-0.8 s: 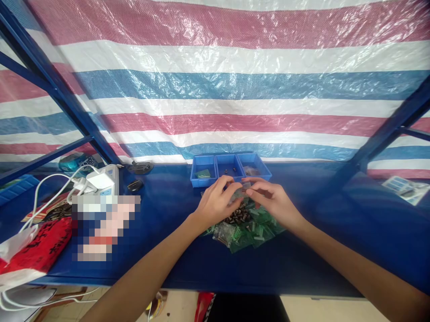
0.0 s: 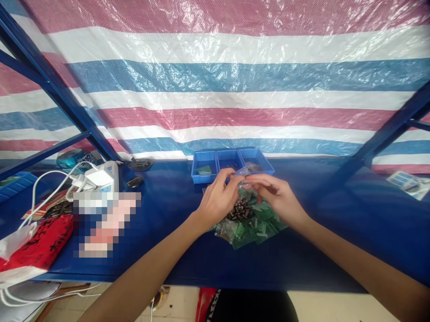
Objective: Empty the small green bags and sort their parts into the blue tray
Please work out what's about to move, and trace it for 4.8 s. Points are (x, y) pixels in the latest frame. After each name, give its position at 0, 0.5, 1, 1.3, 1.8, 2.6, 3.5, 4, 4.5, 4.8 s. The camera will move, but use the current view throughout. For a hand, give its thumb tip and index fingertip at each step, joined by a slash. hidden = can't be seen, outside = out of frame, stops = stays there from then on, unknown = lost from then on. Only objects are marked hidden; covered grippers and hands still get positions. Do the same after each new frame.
small clear bag of pale parts: (241, 176) (224, 167) (211, 168) (204, 169) stops
left hand: (238, 187)/(243, 179) (221, 170)/(223, 163) (207, 164)/(209, 159) (230, 188)/(235, 186) (229, 188)/(234, 189) (243, 196)/(240, 194) (243, 193)/(244, 183) (245, 192)/(247, 186) (243, 192)/(247, 186) (241, 191)/(252, 187)
right hand: (254, 184)/(246, 180) (251, 188)/(245, 179) (246, 204)/(243, 204) (245, 202)/(242, 204) (244, 199)/(241, 201) (247, 191)/(246, 189) (247, 191)/(246, 193) (247, 190)/(245, 192) (247, 189)/(246, 195) (246, 190)/(245, 198)

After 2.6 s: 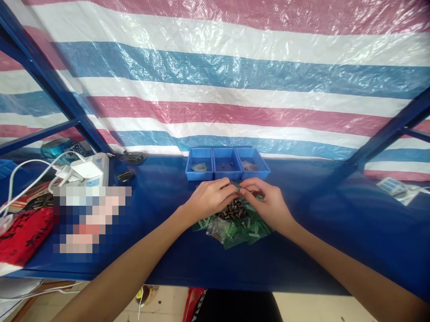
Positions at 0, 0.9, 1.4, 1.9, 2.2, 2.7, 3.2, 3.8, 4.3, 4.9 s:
left hand: (237, 195)/(234, 194) (238, 193)/(239, 183) (240, 192)/(242, 186) (238, 192)/(242, 185) (236, 191)/(247, 187) (239, 191)/(249, 184) (238, 187)/(238, 185) (233, 182)/(227, 190) (224, 179)/(216, 188) (207, 189)/(212, 186)
right hand: (241, 191)/(240, 188) (241, 190)/(240, 193) (242, 190)/(240, 192) (241, 188)/(240, 195) (241, 189)/(239, 198) (245, 185)/(244, 196) (243, 192)/(241, 189) (244, 184)/(239, 185) (243, 184)/(241, 185) (232, 208)/(221, 191)

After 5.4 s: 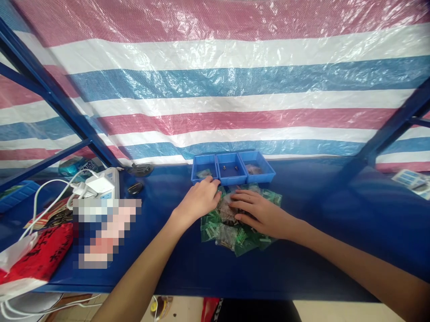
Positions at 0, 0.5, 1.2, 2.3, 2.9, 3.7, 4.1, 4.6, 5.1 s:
small green bag of parts: (220, 189) (223, 183) hidden (245, 185) (247, 187) (244, 191) (246, 187) (252, 188) (245, 195)
left hand: (220, 192)/(220, 185) (219, 173)/(217, 180) (223, 179)/(226, 176) (240, 193)/(241, 178) (240, 194)/(242, 185) (236, 199)/(237, 194) (239, 193)/(239, 188) (240, 197)/(250, 180) (234, 199)/(242, 179)
right hand: (237, 217)/(228, 207) (245, 204)/(230, 191) (252, 186)/(246, 185) (245, 190)/(244, 196) (255, 183)/(254, 202) (253, 189)/(246, 187) (249, 189)/(248, 189) (247, 198)/(252, 201) (250, 191)/(250, 189)

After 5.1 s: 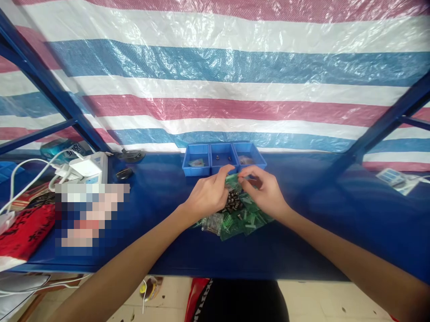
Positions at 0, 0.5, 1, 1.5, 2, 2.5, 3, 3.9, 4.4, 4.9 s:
small green bag of parts: (234, 182) (237, 173) (233, 169) (232, 165) (200, 160) stops
left hand: (223, 187)/(232, 167) (227, 182)/(235, 166) (227, 177)/(229, 166) (218, 174)/(229, 165) (201, 164)/(203, 154) (211, 169)/(216, 164) (231, 188)/(232, 179) (229, 182)/(231, 176) (228, 182)/(230, 180) (227, 181)/(231, 170)
right hand: (239, 178)/(239, 177) (240, 173)/(244, 177) (241, 174)/(238, 179) (239, 179)/(234, 160) (245, 174)/(238, 157) (241, 179)/(234, 165) (242, 188)/(239, 183) (247, 171)/(240, 174) (242, 176)/(232, 178) (236, 178)/(235, 185)

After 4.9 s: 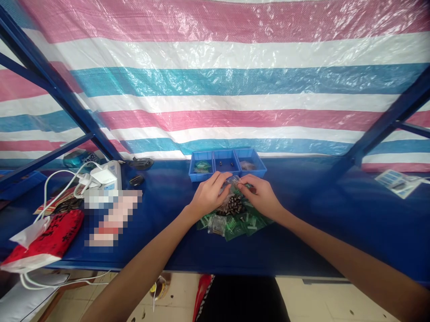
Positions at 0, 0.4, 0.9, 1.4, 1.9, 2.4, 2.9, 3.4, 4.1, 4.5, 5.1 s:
small clear bag of parts: (234, 182) (237, 181) (233, 180) (235, 180) (250, 162) (248, 166) stops
small green bag of parts: hidden hidden hidden hidden (260, 192) hidden hidden hidden (248, 193) (247, 189) (248, 179)
left hand: (230, 186)/(233, 176) (232, 189)/(236, 182) (230, 185)/(230, 175) (229, 184)/(233, 180) (229, 184)/(232, 173) (223, 181)/(227, 178) (232, 192)/(236, 185) stops
right hand: (238, 184)/(237, 189) (237, 186)/(235, 191) (239, 185)/(234, 182) (240, 184)/(235, 177) (255, 163)/(259, 160) (245, 178)/(242, 177) (247, 191)/(238, 182) (247, 188)/(246, 189) (249, 189)/(248, 189) (253, 189)/(245, 184) (255, 174)/(250, 176)

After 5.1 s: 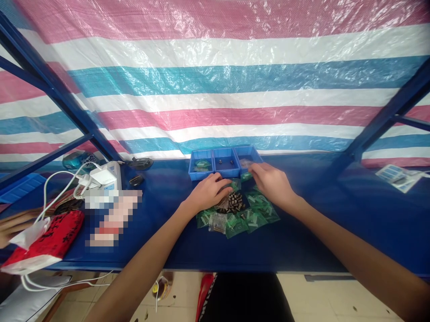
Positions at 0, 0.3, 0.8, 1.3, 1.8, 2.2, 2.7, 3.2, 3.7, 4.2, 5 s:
small green bag of parts: (248, 176) (238, 178) (234, 186) (235, 183) (235, 183) (234, 174) (232, 178) (232, 176) (203, 165) stops
left hand: (232, 189)/(234, 182) (228, 184)/(224, 185) (224, 181)/(222, 186) (228, 183)/(229, 180) (243, 192)/(239, 177) (231, 182)/(234, 166) (230, 183)/(232, 168) (233, 180)/(230, 169) (202, 165)/(201, 161) (218, 174)/(222, 171) (228, 186)/(228, 184)
right hand: (255, 171)/(250, 174) (246, 173)/(247, 172) (240, 179)/(236, 181) (240, 176)/(234, 180) (239, 180)/(239, 191) (245, 173)/(237, 185) (242, 180)/(236, 179) (241, 176)/(240, 182) (241, 180)/(236, 178) (257, 192)/(254, 193) (248, 184)/(246, 186)

